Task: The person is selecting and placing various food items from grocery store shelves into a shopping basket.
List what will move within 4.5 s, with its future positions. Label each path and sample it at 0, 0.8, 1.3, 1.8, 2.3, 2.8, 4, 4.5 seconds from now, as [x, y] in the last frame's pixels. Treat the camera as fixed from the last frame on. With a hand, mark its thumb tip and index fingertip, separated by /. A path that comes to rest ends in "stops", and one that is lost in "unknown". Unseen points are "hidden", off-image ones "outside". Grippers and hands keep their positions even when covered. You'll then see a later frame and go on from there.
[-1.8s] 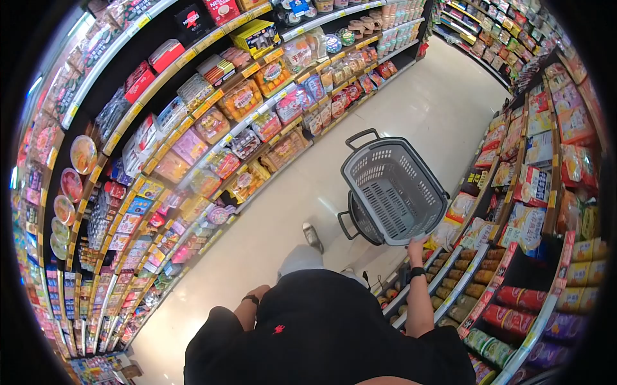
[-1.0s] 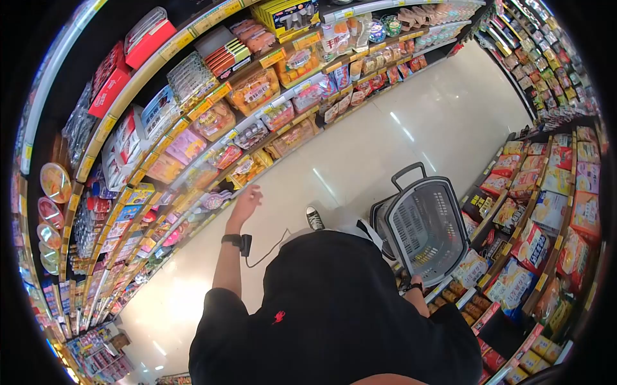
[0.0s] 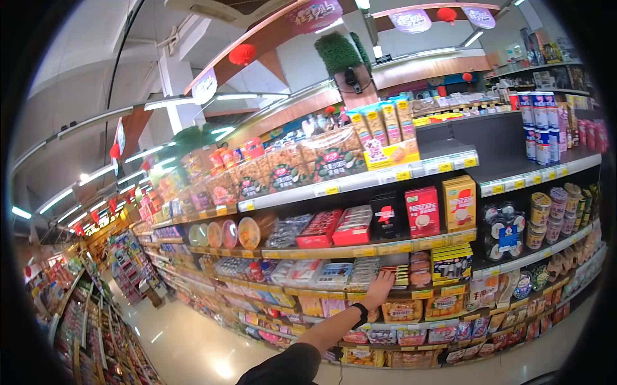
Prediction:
small stack of orange and brown chocolate bars: [395, 277] [394, 274] [385, 285] [393, 331] [390, 352] [389, 354] [390, 354] [398, 356]
left hand: [386, 286]/[392, 276] [387, 277]/[388, 269] [378, 280]/[381, 276] [388, 317]/[393, 318] [389, 325]/[395, 325] [382, 341]/[396, 335] [386, 347]/[393, 345] [389, 359]/[394, 354]

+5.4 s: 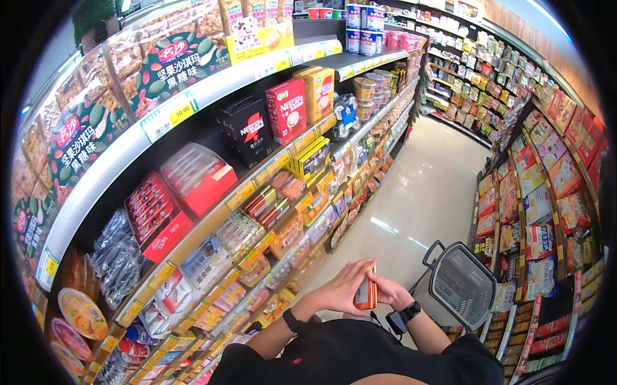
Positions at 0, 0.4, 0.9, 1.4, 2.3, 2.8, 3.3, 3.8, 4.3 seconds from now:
small stack of orange and brown chocolate bars: [365, 288] [358, 279] [402, 276] [457, 277] [430, 297] [417, 307] [437, 291] hidden hidden
left hand: [364, 308]/[375, 259] [360, 296]/[362, 248] [400, 295]/[420, 252] [453, 292]/[474, 263] [384, 286]/[381, 285] [359, 297]/[354, 294] [317, 318]/[315, 316] outside [326, 364]/[317, 361]
right hand: [367, 269]/[353, 277] [362, 260]/[342, 267] [406, 270]/[390, 273] [459, 273]/[448, 274] [431, 289]/[432, 297] [417, 302]/[417, 306] [447, 284]/[445, 286] [424, 290]/[426, 288] [368, 275]/[365, 269]

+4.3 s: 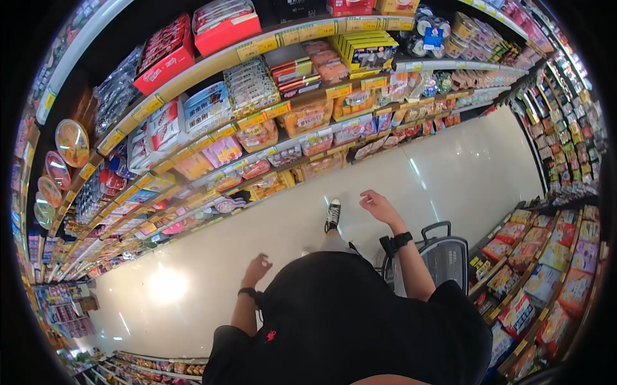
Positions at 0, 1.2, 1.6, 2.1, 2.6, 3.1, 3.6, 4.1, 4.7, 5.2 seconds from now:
thick stack of orange and brown chocolate bars: [294, 75] [294, 72] [297, 65] [332, 90] [328, 162] [368, 229] [410, 217] [428, 252] [442, 295] [411, 268]
left hand: [273, 264]/[268, 257] [288, 76]/[282, 58] [289, 74]/[284, 60] [334, 108]/[311, 86] [323, 182]/[307, 147] [370, 257]/[364, 191] [398, 219]/[397, 200] [430, 266]/[438, 228] [442, 295]/[445, 283] [415, 287]/[413, 281]
right hand: [361, 203]/[363, 195] [301, 72]/[291, 56] [309, 69]/[302, 55] [347, 100]/[345, 70] [341, 169]/[344, 143] [397, 214]/[376, 206] [434, 227]/[426, 209] [435, 260]/[426, 242] [441, 299]/[439, 294] [410, 276]/[410, 273]

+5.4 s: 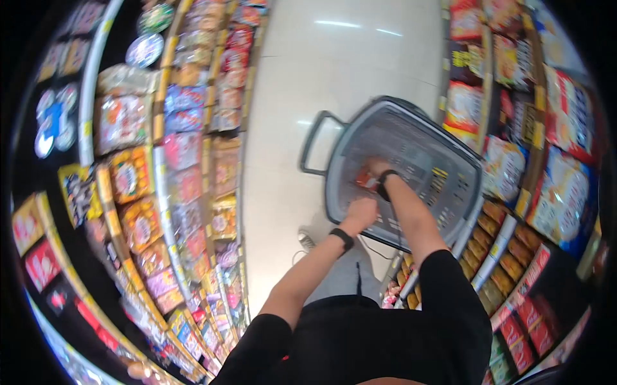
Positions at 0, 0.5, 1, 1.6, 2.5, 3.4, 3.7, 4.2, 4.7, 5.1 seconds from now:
dark brown chocolate bar: [112, 256] [112, 256] [112, 256] [112, 256] [112, 256] [114, 258] [107, 265] [120, 268] [210, 315] [301, 282]
left hand: [376, 211]/[372, 208] [317, 252]/[319, 245] outside/[154, 379] outside unknown
right hand: [365, 174]/[365, 170] [379, 184]/[381, 172] [227, 262]/[225, 249] [150, 297]/[147, 291] [130, 270]/[130, 266] [110, 260]/[108, 258] [102, 269]/[98, 268] [116, 270]/[117, 268] [222, 334]/[225, 325] [325, 316]/[332, 301]

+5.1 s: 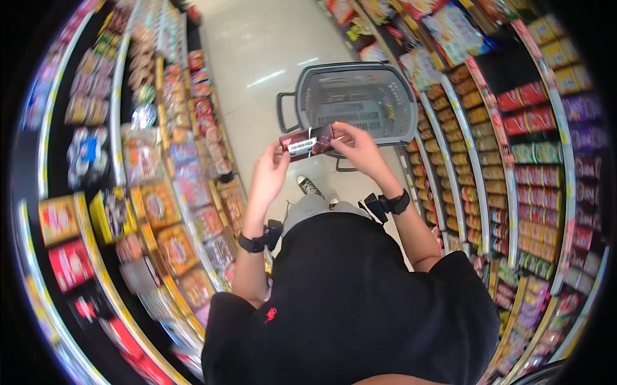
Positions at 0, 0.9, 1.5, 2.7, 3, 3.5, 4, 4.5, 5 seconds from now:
gray shopping basket cart: [357, 104] [357, 104] [357, 104] [342, 133] [336, 142] [347, 124] [341, 127] hidden hidden
dark brown chocolate bar: [308, 143] [343, 127] [334, 139] hidden hidden hidden hidden hidden hidden
left hand: [288, 155]/[284, 143] [347, 120]/[338, 120] [345, 140]/[342, 140] [386, 291]/[390, 289] [352, 308]/[355, 305] [339, 307]/[343, 306] [332, 309]/[333, 308] outside/[231, 384] [246, 373]/[242, 370]
right hand: [334, 143]/[330, 132] [348, 125]/[348, 130] [347, 130]/[347, 133] [358, 168]/[359, 155] [345, 179]/[348, 165] [340, 154]/[348, 144] [335, 150]/[345, 139] outside outside

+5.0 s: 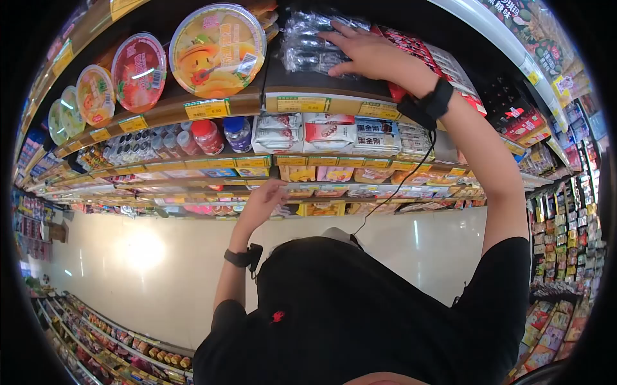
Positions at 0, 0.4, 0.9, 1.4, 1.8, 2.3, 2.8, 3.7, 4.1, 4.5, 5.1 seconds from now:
pile of silver-black snack packets: [318, 43] [319, 43] [323, 49] [335, 48] stops
red display box of red snack bars: [405, 53] [405, 53] [405, 53] [405, 53] [405, 53] [408, 67] [409, 69] [412, 70] [419, 69] [421, 72] [452, 76]
red display box of white snack bars: [455, 79] [455, 79] [455, 79] [455, 79] [454, 86] [453, 86] [445, 85] [450, 86] [453, 86] [453, 89] [473, 94]
left hand: [281, 192]/[285, 185] [292, 202]/[295, 195] [300, 207]/[302, 201] [322, 204]/[322, 192] [401, 128]/[409, 116] [422, 97]/[421, 85] [413, 93]/[413, 79] [409, 94]/[410, 77] [418, 95]/[416, 78] [419, 95]/[415, 76] [439, 99]/[443, 77]
right hand: [332, 73]/[321, 35] [337, 75]/[319, 37] [342, 89]/[325, 35] [454, 101]/[463, 70] [487, 121]/[494, 105] [489, 105]/[486, 93] [477, 94]/[473, 80] [474, 92]/[468, 81] [473, 93]/[470, 80] [471, 94]/[467, 80] [518, 129]/[524, 125]

